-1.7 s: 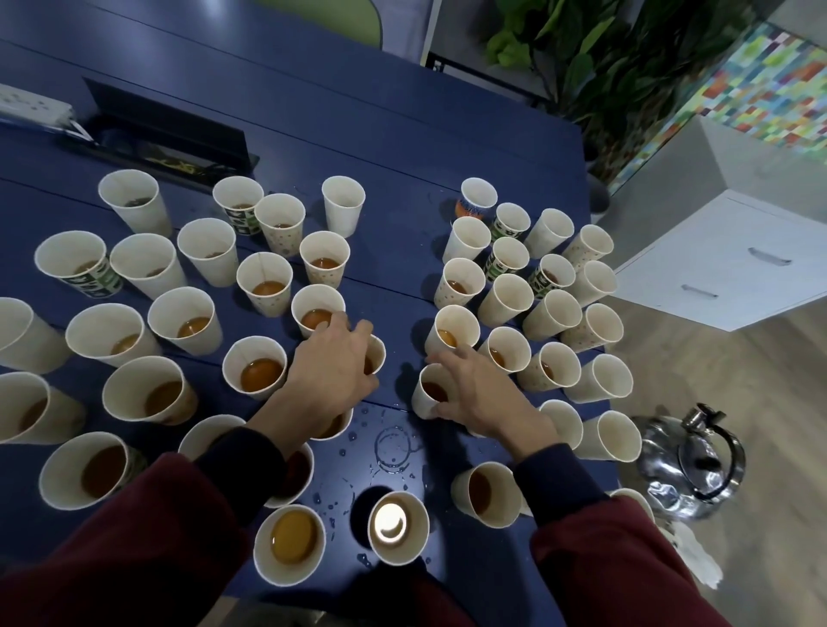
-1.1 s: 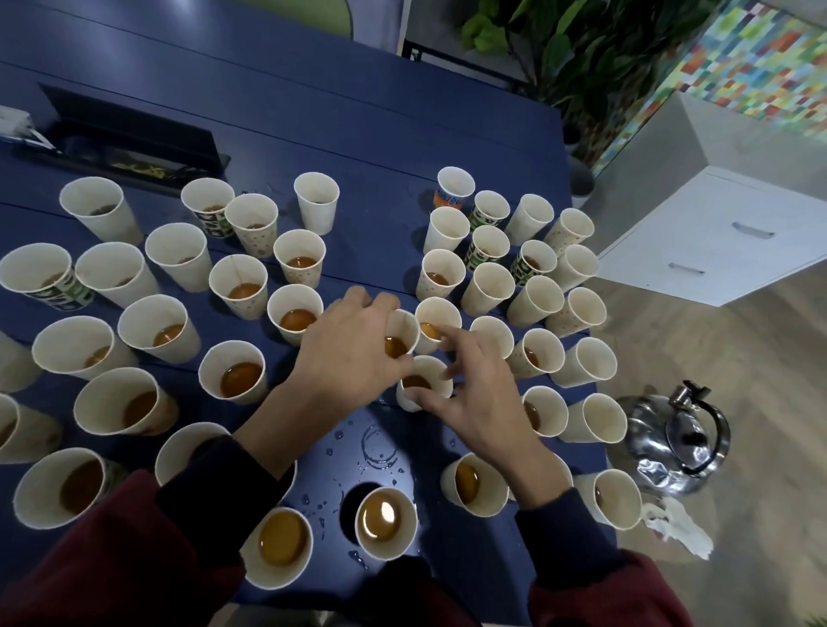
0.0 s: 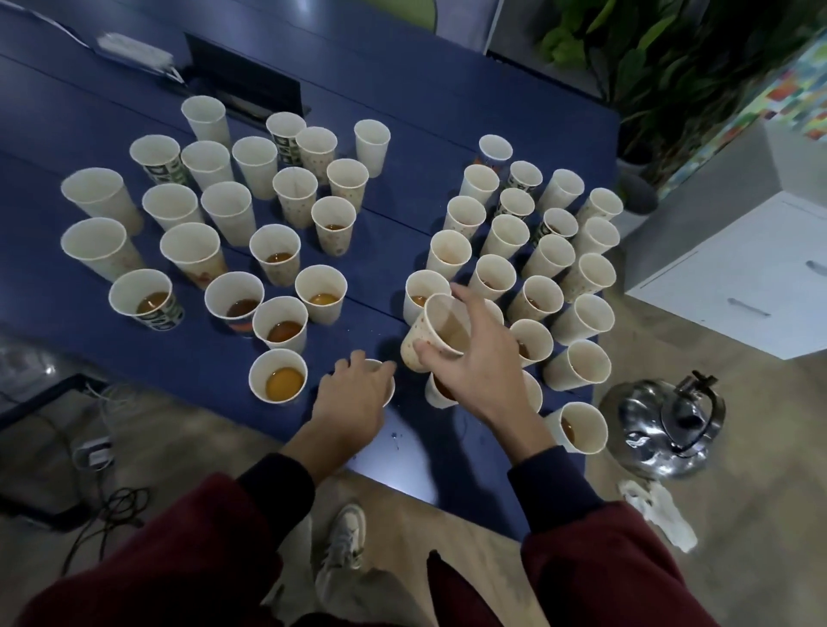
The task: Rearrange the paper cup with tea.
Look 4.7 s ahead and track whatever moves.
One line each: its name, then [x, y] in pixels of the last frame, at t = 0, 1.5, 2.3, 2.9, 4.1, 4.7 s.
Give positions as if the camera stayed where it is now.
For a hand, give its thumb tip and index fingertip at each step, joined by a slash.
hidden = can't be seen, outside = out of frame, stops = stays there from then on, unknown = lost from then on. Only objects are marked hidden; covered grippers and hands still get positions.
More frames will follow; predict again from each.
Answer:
white speckled paper cup with tea: [437, 331] [389, 367] [388, 361] hidden hidden hidden
green patterned paper cup with tea: [376, 383] [339, 333] [389, 244] [441, 116] [444, 138] [445, 116]
plain white paper cup with tea: [371, 145] [371, 145] [371, 145] [381, 132] [386, 155] [413, 141]
left hand: [379, 408]/[389, 361] [370, 347]/[335, 306] [382, 210]/[367, 203] [379, 113]/[368, 104] [387, 145]/[381, 122] [416, 131]/[412, 109]
right hand: [418, 343]/[448, 287] [367, 372]/[408, 319] [368, 264]/[402, 219] [426, 126]/[458, 111] [434, 148]/[459, 134] [384, 141]/[415, 114]

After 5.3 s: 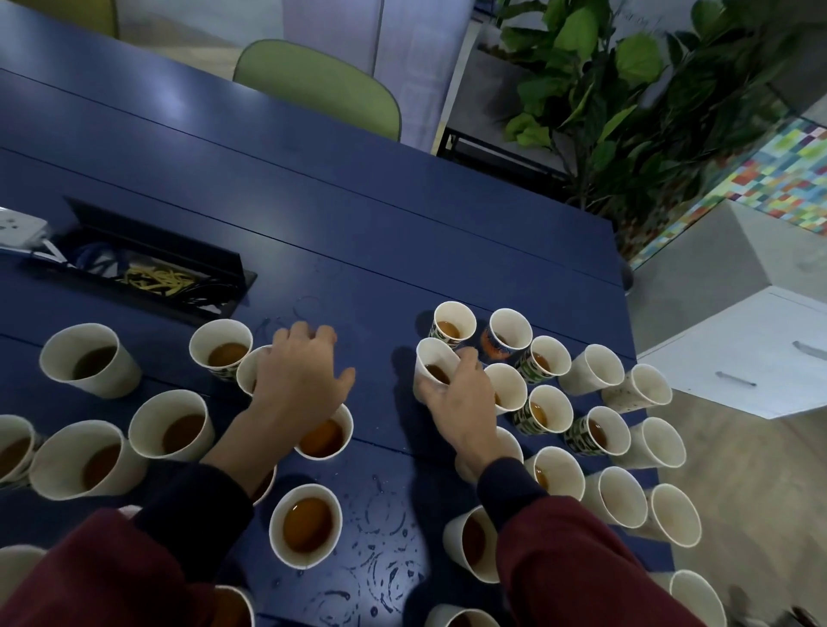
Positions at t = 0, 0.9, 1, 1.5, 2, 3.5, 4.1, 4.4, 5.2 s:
white speckled paper cup with tea: [324, 433] [324, 433] [324, 433] [324, 433] [324, 433] [324, 433] [335, 425] [335, 426] [398, 478]
white speckled paper cup with tea: [257, 371] [282, 363] [283, 363] [307, 358] [318, 360] [410, 418] [426, 434] stops
left hand: [354, 365]/[328, 338] [296, 385]/[292, 343] [296, 383]/[292, 342] [321, 371]/[313, 342] [334, 374]/[324, 344] [431, 429]/[411, 347] [340, 451]/[332, 388] [338, 454]/[330, 398] [409, 520]/[395, 452]
right hand: [420, 372]/[450, 363] [448, 318]/[460, 288] [450, 328]/[451, 286] [431, 334]/[447, 305] [411, 378]/[419, 326] [382, 448]/[412, 385] [407, 443]/[445, 416] [405, 437]/[447, 419] [352, 521]/[406, 443]

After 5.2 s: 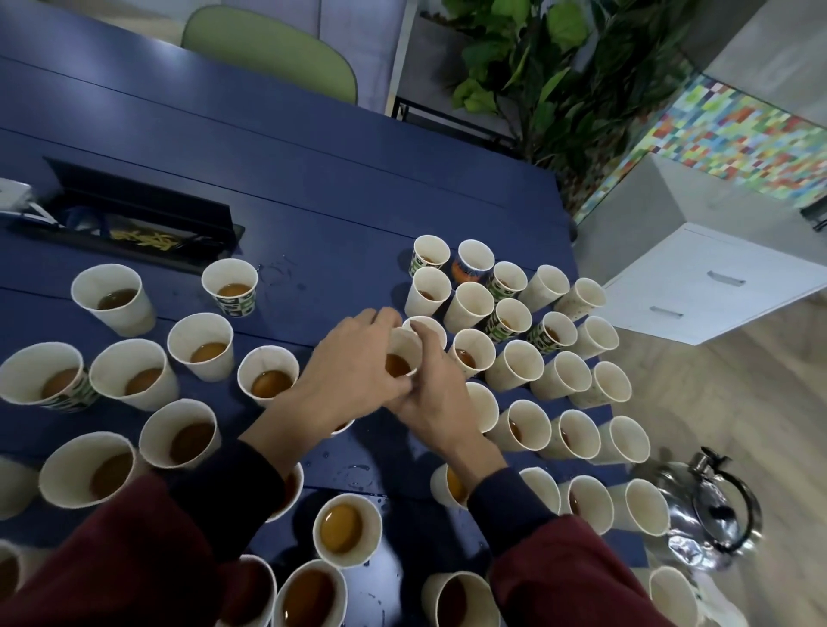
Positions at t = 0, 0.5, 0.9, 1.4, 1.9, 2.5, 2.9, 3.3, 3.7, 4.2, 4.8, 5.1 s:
white paper cup with light tea: [348, 530] [348, 530] [348, 530] [348, 530] [348, 530] [364, 524] [365, 518] [356, 501] [336, 488] [337, 484] [356, 483] [357, 491]
white speckled paper cup with tea: [339, 423] [347, 402] [340, 404] [343, 405] [387, 412] [405, 488] [403, 488] [402, 496] [401, 505] [401, 505] [399, 485] [401, 473]
white speckled paper cup with tea: [402, 354] [410, 402] [407, 402] [406, 400] [416, 400] [416, 400] [416, 400] [416, 400] [410, 408] [407, 400] [415, 403] [415, 403]
left hand: [416, 374]/[399, 329] [366, 414]/[357, 364] [338, 432]/[347, 373] [345, 428]/[345, 380] [405, 432]/[390, 370] [382, 537]/[364, 479] [374, 544]/[358, 490] [369, 522]/[350, 467] [347, 506]/[330, 451] [349, 503]/[330, 444] [369, 501]/[350, 442] [373, 510]/[351, 449]
right hand: [371, 384]/[406, 326] [392, 418]/[424, 392] [388, 414]/[426, 387] [385, 423]/[433, 370] [352, 455]/[395, 371] [386, 504]/[407, 444] [388, 497]/[413, 447] [381, 501]/[416, 458] [398, 425]/[437, 399] [399, 416]/[419, 380] [385, 510]/[399, 440] [381, 505]/[410, 431]

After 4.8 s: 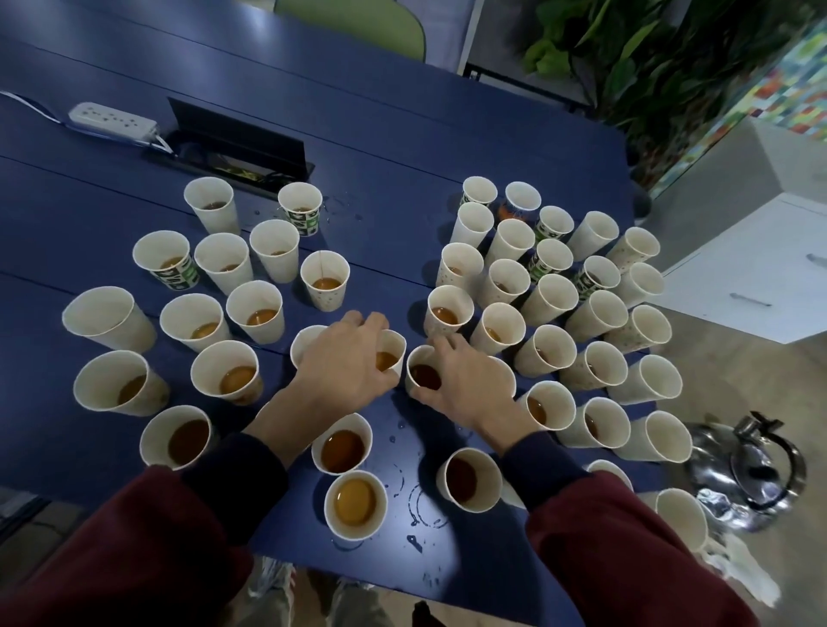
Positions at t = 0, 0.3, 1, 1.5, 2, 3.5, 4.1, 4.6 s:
green patterned paper cup with tea: [355, 504] [355, 504] [355, 504] [355, 504] [355, 504] [365, 507] [371, 519] [415, 519]
white paper cup with dark tea: [342, 445] [342, 445] [342, 445] [351, 443] [359, 440] [363, 454] [363, 477] [366, 498]
white paper cup with light tea: [388, 353] [388, 358] [428, 400] [398, 462] [395, 466] [407, 455] stops
left hand: [397, 365]/[386, 319] [399, 370]/[386, 324] [456, 400]/[432, 352] [376, 448]/[386, 413] [349, 469]/[373, 412] [362, 481]/[366, 430] [353, 501]/[380, 455] [370, 543]/[389, 475]
right hand: [411, 387]/[429, 336] [408, 381]/[440, 330] [403, 426]/[425, 357] [391, 471]/[414, 447] [391, 482]/[401, 431] [322, 554]/[369, 475] [336, 549]/[386, 486] [379, 554]/[417, 493]

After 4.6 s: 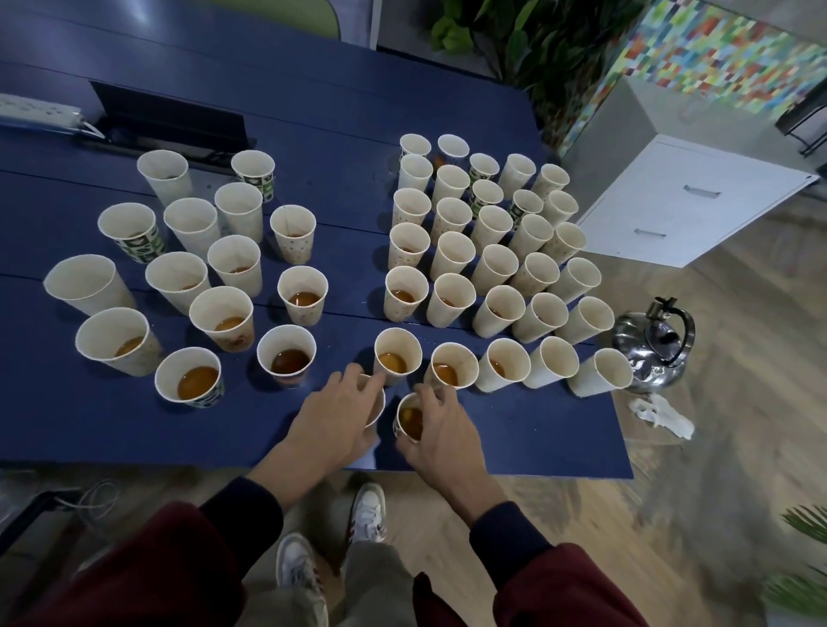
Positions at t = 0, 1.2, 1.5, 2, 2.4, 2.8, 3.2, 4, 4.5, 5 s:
green patterned paper cup with tea: [412, 418] [404, 254] [377, 207] [374, 133] [372, 140] [375, 152] [374, 142] stops
white paper cup with dark tea: [370, 401] [374, 249] [342, 192] [330, 143] [342, 158] [344, 165] [340, 165] [345, 163] [368, 168] [370, 170]
left hand: [382, 424]/[387, 369] [381, 266]/[373, 228] [347, 214]/[343, 180] [334, 156]/[329, 129] [346, 161]/[340, 138] [350, 166]/[343, 140] [346, 165]/[337, 141] [354, 142]/[333, 112] [289, 164]/[259, 136] [273, 173]/[253, 149]
right hand: [391, 434]/[412, 383] [397, 262]/[401, 217] [365, 207]/[374, 168] [366, 132]/[375, 106] [366, 140]/[370, 118] [367, 148]/[375, 129] [360, 120]/[377, 105] [332, 177]/[342, 142] [355, 165]/[375, 150] [364, 159]/[380, 140]

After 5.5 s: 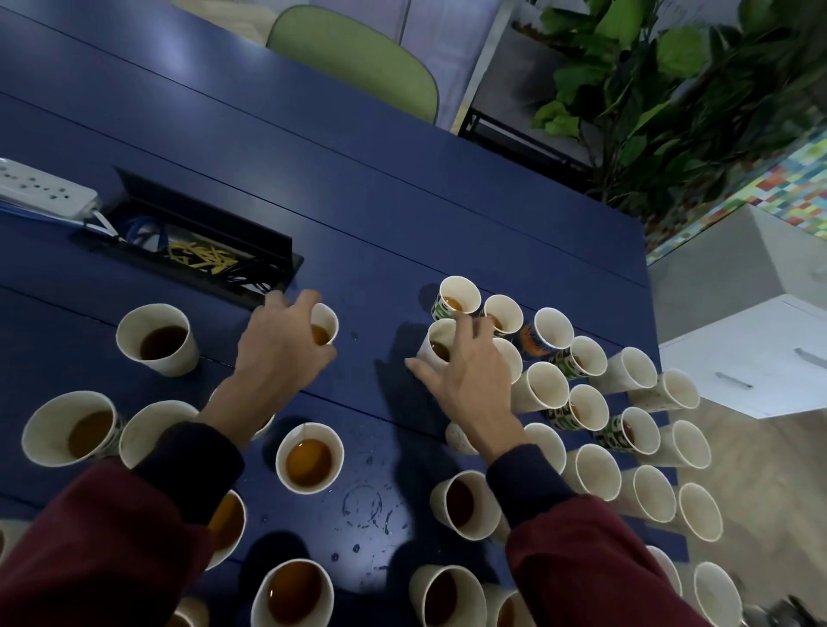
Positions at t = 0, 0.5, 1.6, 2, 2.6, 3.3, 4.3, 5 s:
green patterned paper cup with tea: [318, 326] [393, 372] [419, 407] [418, 409] [424, 407] stops
white speckled paper cup with tea: [310, 458] [310, 458] [327, 454] [327, 450] [374, 456] [395, 490] [405, 510] [405, 510]
white paper cup with amber tea: [293, 595] [293, 595] [293, 595] [293, 595] [293, 595] [313, 590] [353, 567] [369, 573]
left hand: [334, 350]/[313, 306] [414, 395]/[395, 319] [319, 479]/[329, 424] [329, 472]/[329, 420] [394, 473]/[376, 400] outside/[315, 558] outside/[352, 550] [292, 620]/[272, 558]
right hand: [409, 358]/[456, 319] [363, 405]/[404, 337] [407, 417]/[440, 387] [395, 427]/[436, 381] [329, 508]/[385, 411] [370, 505]/[414, 472] outside/[357, 547] [339, 619]/[389, 559]

